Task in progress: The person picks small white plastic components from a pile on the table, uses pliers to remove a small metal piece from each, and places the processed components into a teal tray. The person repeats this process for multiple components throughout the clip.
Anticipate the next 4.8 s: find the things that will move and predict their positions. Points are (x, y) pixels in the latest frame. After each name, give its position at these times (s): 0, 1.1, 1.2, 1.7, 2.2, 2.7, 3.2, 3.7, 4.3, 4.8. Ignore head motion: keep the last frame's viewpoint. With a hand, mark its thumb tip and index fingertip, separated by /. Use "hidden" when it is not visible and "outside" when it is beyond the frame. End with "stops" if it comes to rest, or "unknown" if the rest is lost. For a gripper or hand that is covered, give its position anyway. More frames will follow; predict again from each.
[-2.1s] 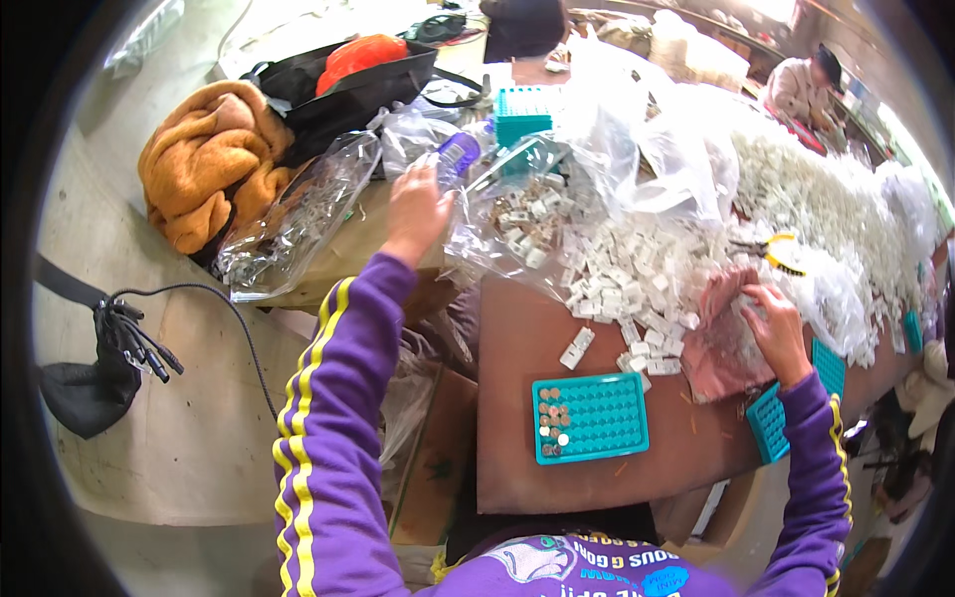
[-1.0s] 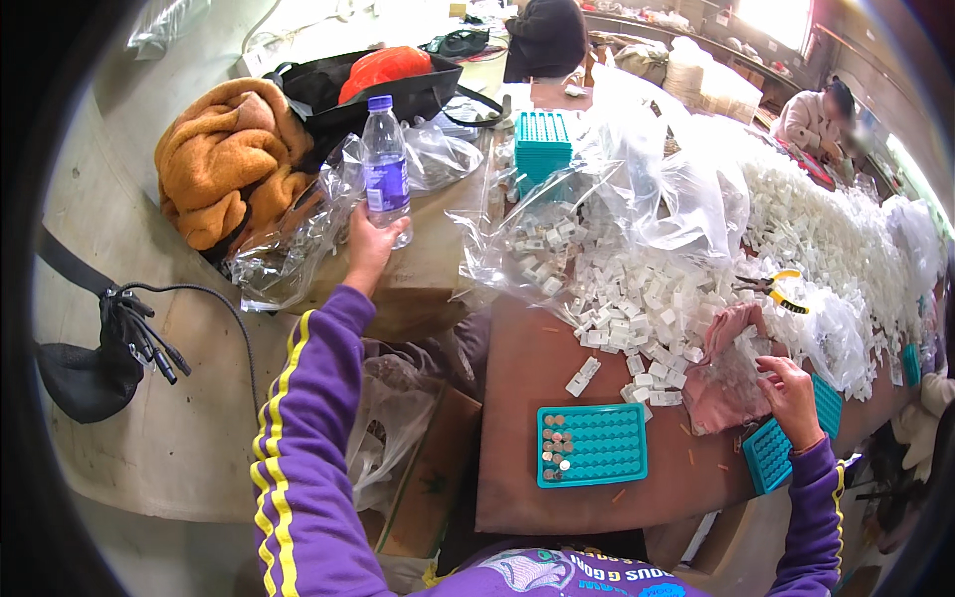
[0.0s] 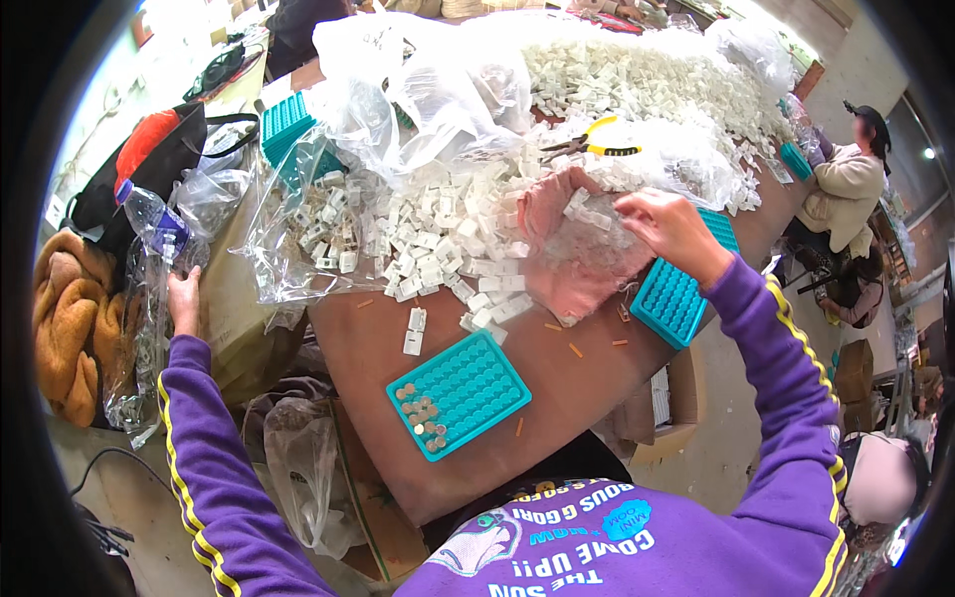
small white hinged plastic case: (415, 331) (393, 310) (363, 312) (367, 396) (356, 446) (409, 455) (410, 446) (428, 443) (435, 447) (442, 446)
coiled LED wire with tiny circuit board: (627, 298) (622, 301) (621, 302) (614, 308) (521, 368) (500, 399) (511, 419) (514, 437) (527, 445) (492, 408)
stack of teal trays: (670, 300) (664, 311) (679, 273) (660, 283) (661, 299) stops
left hand: (195, 267)/(184, 270) (394, 311)/(395, 285) (358, 306)/(359, 287) (359, 406)/(351, 405) (374, 450)/(363, 411) (460, 429)/(447, 416) (454, 427)/(451, 410) (474, 432)/(473, 413) (478, 431)/(474, 414) (486, 429)/(476, 414)
right hand: (624, 221)/(620, 208) (635, 284)/(624, 280) (633, 307)/(623, 303) (620, 303)/(607, 297) (511, 386)/(495, 366) (480, 433)/(461, 403) (491, 420)/(486, 419) (492, 436)/(493, 439) (500, 431)/(503, 439) (498, 429)/(491, 420)

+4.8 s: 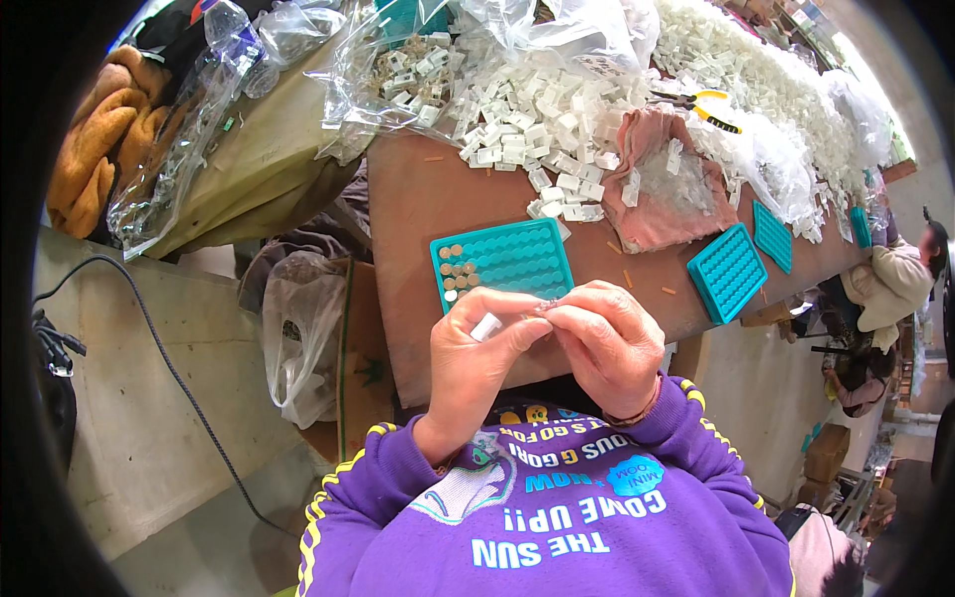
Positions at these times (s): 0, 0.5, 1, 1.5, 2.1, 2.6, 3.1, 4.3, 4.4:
small white hinged plastic case: (486, 327) (494, 328) (502, 309) (504, 298) (528, 307) (511, 288) (505, 288) (398, 279) (404, 272)
coiled LED wire with tiny circuit board: (546, 307) (557, 312) (570, 300) (528, 324) (543, 389) (548, 339) (532, 336) (449, 347) (453, 342)
left hand: (541, 322)/(536, 304) (543, 325)/(546, 320) (522, 318)/(527, 274) (521, 326)/(498, 303) (530, 347)/(512, 324) (523, 316)/(504, 307) (516, 315)/(496, 308) (383, 297)/(387, 285) (390, 292)/(394, 277)
right hand: (553, 327)/(557, 311) (570, 341)/(568, 323) (579, 309)/(578, 297) (548, 316)/(537, 315) (541, 345)/(537, 335) (548, 323)/(554, 318) (537, 334)/(543, 325) (504, 254)/(496, 235) (485, 249)/(474, 234)

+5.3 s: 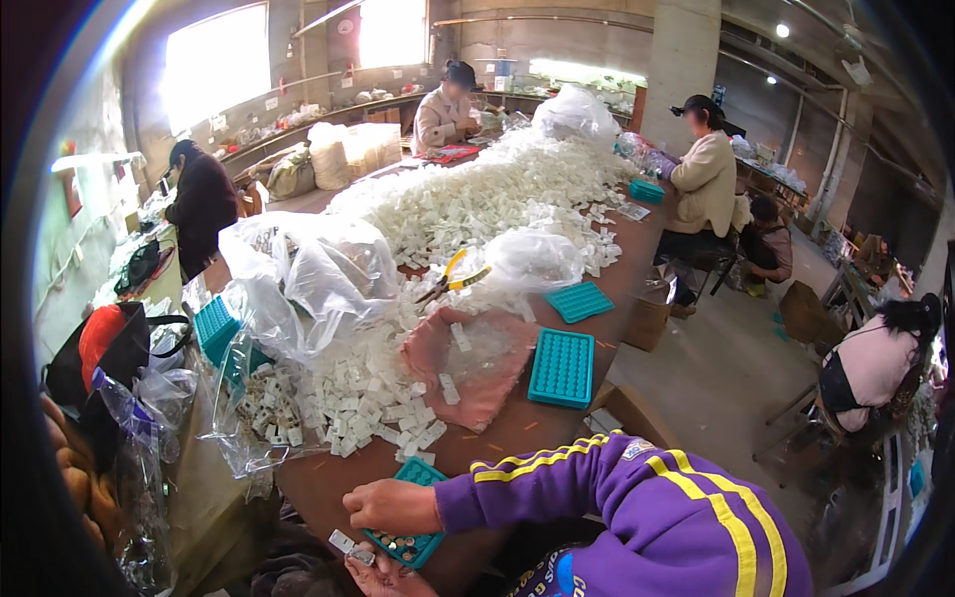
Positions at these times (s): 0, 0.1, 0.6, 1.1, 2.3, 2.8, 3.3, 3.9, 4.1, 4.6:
small white hinged plastic case: (352, 548) (353, 548) (361, 535) (366, 537) (368, 538) (373, 535) (367, 541) (418, 526) (433, 519) (476, 469)
coiled LED wire with tiny circuit board: (416, 567) (416, 567) (417, 566) (415, 568) (420, 569) (420, 569) (418, 573) (457, 569) (473, 558) (514, 493)
left hand: (357, 560)/(361, 551) (358, 561)/(363, 553) (361, 554)/(366, 547) (369, 551)/(370, 549) (360, 554)/(364, 543) (370, 549)/(372, 545) (366, 557)/(370, 552) (404, 539)/(407, 517) (412, 524)/(420, 500) (464, 482)/(469, 460)
right hand: (372, 528)/(368, 521) (374, 527)/(373, 522) (385, 511)/(376, 508) (386, 541)/(371, 540) (401, 519)/(390, 515) (391, 529)/(380, 524) (400, 543)/(375, 542) (404, 513)/(399, 504) (437, 518)/(421, 507) (485, 477)/(465, 462)

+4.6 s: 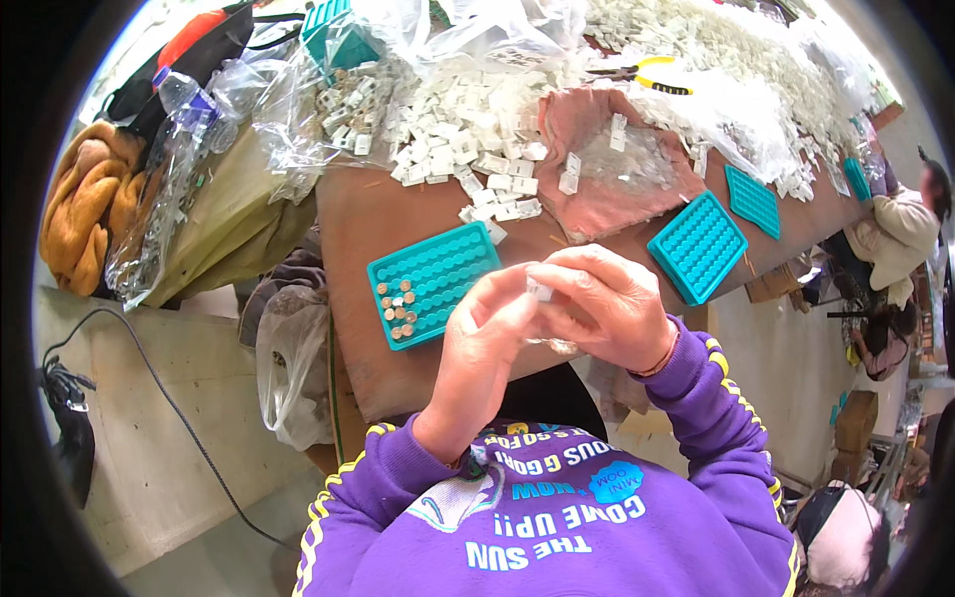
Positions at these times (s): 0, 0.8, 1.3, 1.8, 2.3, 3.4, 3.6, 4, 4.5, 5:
small white hinged plastic case: (539, 287) (501, 276) (466, 220) (473, 223) (493, 236) (503, 244) (504, 248) (505, 247) (514, 247) (522, 255)
coiled LED wire with tiny circuit board: (558, 345) (513, 328) (495, 262) (494, 257) (491, 274) (496, 291) (499, 293) (496, 291) (507, 293) (513, 295)
left hand: (515, 292)/(539, 269) (475, 274)/(492, 250) (438, 228)/(452, 199) (447, 230)/(458, 200) (470, 232)/(499, 209) (482, 238)/(510, 218) (486, 238)/(513, 221) (484, 239)/(509, 221) (491, 240)/(518, 224) (504, 245)/(528, 230)
right hand: (541, 302)/(534, 270) (564, 305)/(565, 266) (600, 214)/(600, 208) (588, 215)/(582, 205) (525, 227)/(502, 214) (527, 239)/(524, 228) (527, 250)/(519, 236) (525, 239)/(525, 229) (532, 244)/(530, 234) (544, 253)/(533, 240)

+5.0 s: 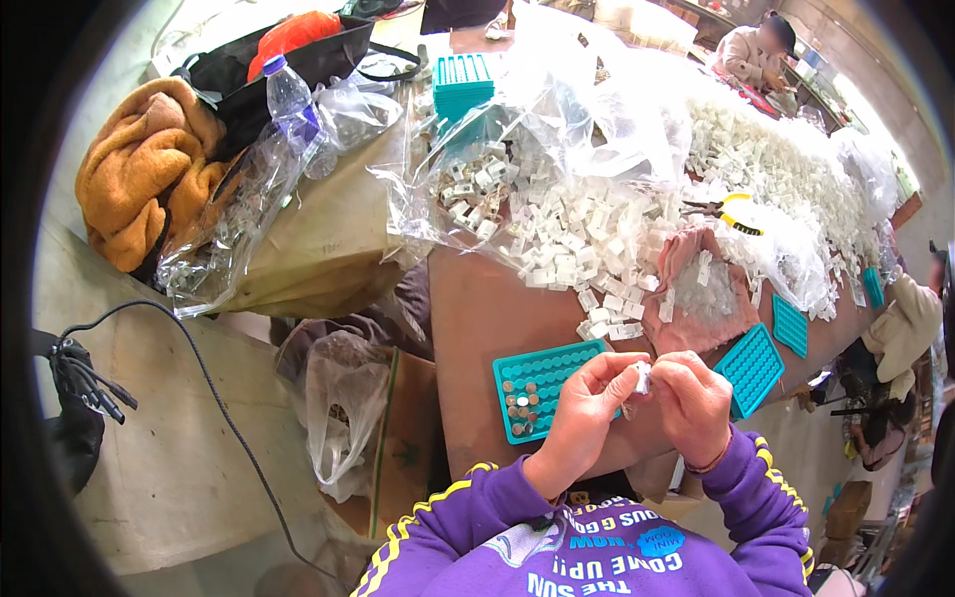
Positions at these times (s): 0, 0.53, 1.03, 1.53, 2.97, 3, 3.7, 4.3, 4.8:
small white hinged plastic case: (703, 267) (703, 267) (703, 267) (698, 258) (439, 383) (437, 384) (463, 369) (463, 337) (491, 283)
left hand: (631, 368)/(645, 356) (520, 262)/(502, 184) (524, 442)/(531, 418) (592, 486)/(611, 471) (439, 368)/(451, 335) (435, 367)/(446, 333) (467, 342)/(475, 313) (495, 309)/(500, 282) (516, 289)/(518, 268)
right hand: (658, 378)/(657, 369) (677, 453)/(678, 447) (717, 416)/(719, 408) (710, 255)/(696, 249) (654, 380)/(656, 361) (653, 379)/(654, 360) (633, 386)/(633, 371) (676, 390)/(680, 374) (749, 370)/(751, 349)

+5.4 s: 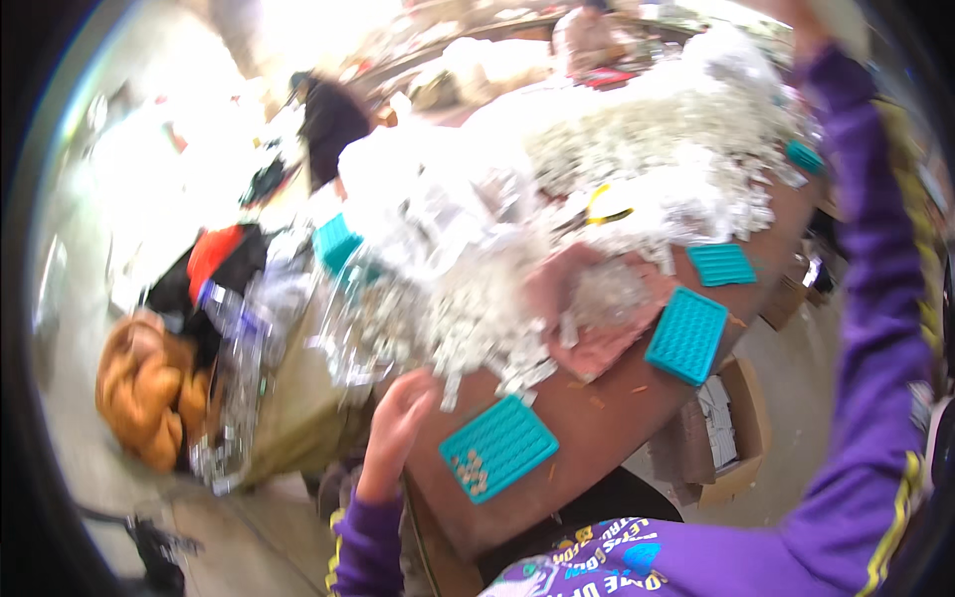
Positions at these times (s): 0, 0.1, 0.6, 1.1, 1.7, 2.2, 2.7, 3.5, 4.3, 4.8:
white plastic bag of wired circuit boards: (440, 201) (440, 201) (441, 201) (476, 193) (416, 205) (444, 208) stops
green circuit board strip with wires: hidden hidden hidden hidden hidden (432, 158) (434, 143) (494, 309) (526, 345) (511, 337)
left hand: (433, 397)/(426, 370) (422, 406)/(418, 381) (417, 392)/(418, 361) (425, 219)/(434, 209) (369, 218)/(355, 190) (386, 257)/(381, 225) (382, 271)/(381, 241) (497, 333)/(487, 300) (529, 370)/(524, 351) (525, 354)/(517, 342)
right hand: (614, 43)/(608, 26) (493, 97)/(486, 78) (491, 189)/(483, 167) (579, 166)/(595, 161) (391, 189)/(391, 191) (451, 151)/(431, 149) (442, 120)/(438, 120) (589, 246)/(551, 192) (575, 348)/(559, 302) (570, 367)/(564, 324)

